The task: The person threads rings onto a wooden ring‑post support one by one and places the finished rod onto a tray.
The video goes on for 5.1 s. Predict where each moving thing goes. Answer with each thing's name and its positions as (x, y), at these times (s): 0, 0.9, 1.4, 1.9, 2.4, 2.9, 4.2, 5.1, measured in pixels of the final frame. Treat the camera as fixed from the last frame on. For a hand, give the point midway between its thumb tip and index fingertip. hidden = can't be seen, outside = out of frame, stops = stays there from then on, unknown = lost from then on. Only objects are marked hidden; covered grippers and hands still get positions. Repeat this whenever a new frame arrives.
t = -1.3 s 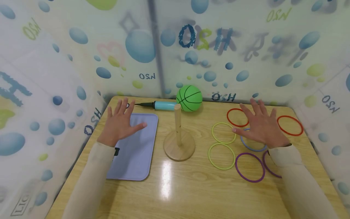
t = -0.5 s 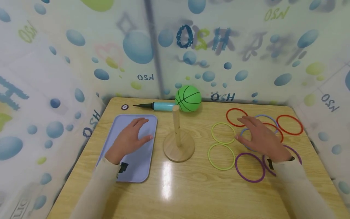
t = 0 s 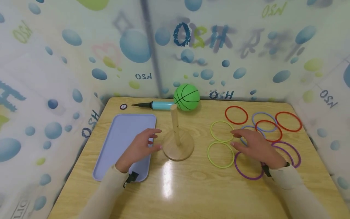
yellow-green plastic ring: (221, 155) (221, 155) (219, 157) (220, 159) (215, 157) (211, 155) (191, 123) (183, 134)
left hand: (159, 138) (168, 144) (168, 145) (167, 145) (167, 145) (167, 144) (170, 146) (170, 147)
right hand: (229, 138) (222, 146) (223, 148) (222, 148) (219, 146) (217, 143) (204, 112) (192, 127)

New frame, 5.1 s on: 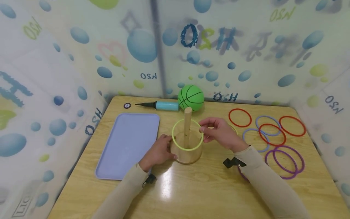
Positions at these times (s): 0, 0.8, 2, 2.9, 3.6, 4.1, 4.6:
yellow-green plastic ring: (188, 134) (191, 144) (195, 146) stops
yellow-green plastic ring: (226, 133) (226, 133) (226, 133) (226, 133) (226, 133) (223, 138) (221, 139)
right hand: (197, 128) (199, 138) (203, 141) (220, 122) (225, 124) (226, 129) (224, 131)

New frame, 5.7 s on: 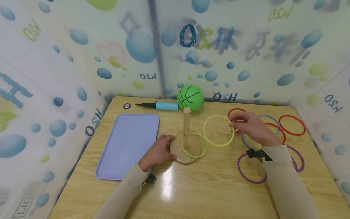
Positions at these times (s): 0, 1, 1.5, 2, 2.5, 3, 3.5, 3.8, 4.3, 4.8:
yellow-green plastic ring: (219, 131) (203, 114) (192, 121) (192, 132) (195, 141) (195, 143) stops
right hand: (226, 123) (216, 109) (204, 117) (202, 126) (203, 136) (203, 139) (202, 139) (203, 139) (206, 137) (218, 132)

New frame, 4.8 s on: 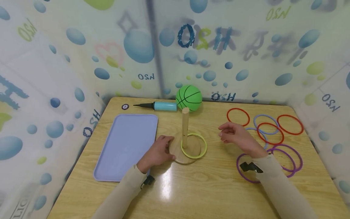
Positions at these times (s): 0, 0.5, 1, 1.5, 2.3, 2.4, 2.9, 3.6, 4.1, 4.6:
purple plastic ring: (252, 168) (252, 168) (252, 168) (252, 168) (249, 171) (247, 170) (238, 161) (226, 149) (215, 141) (206, 127)
right hand: (216, 132) (231, 130) (243, 140) (247, 152) (243, 156) (243, 155) (240, 150) (233, 140) (222, 132) (218, 118)

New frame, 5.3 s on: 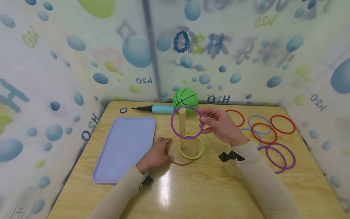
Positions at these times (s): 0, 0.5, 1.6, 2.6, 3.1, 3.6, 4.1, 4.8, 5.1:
purple plastic ring: (188, 123) (191, 131) (192, 145) stops
right hand: (196, 116) (197, 125) (197, 138) (208, 136) (231, 135) (250, 140) (266, 146) (279, 149) (275, 152)

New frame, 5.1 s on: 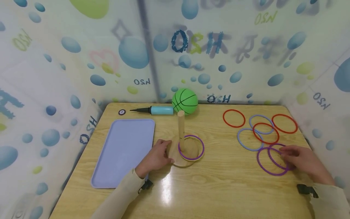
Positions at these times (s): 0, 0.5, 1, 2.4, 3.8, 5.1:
purple plastic ring: (272, 161) (270, 158) (266, 152) (223, 132) (186, 128) (192, 146)
right hand: (277, 152) (276, 150) (273, 146) (235, 126) (196, 122) (199, 139)

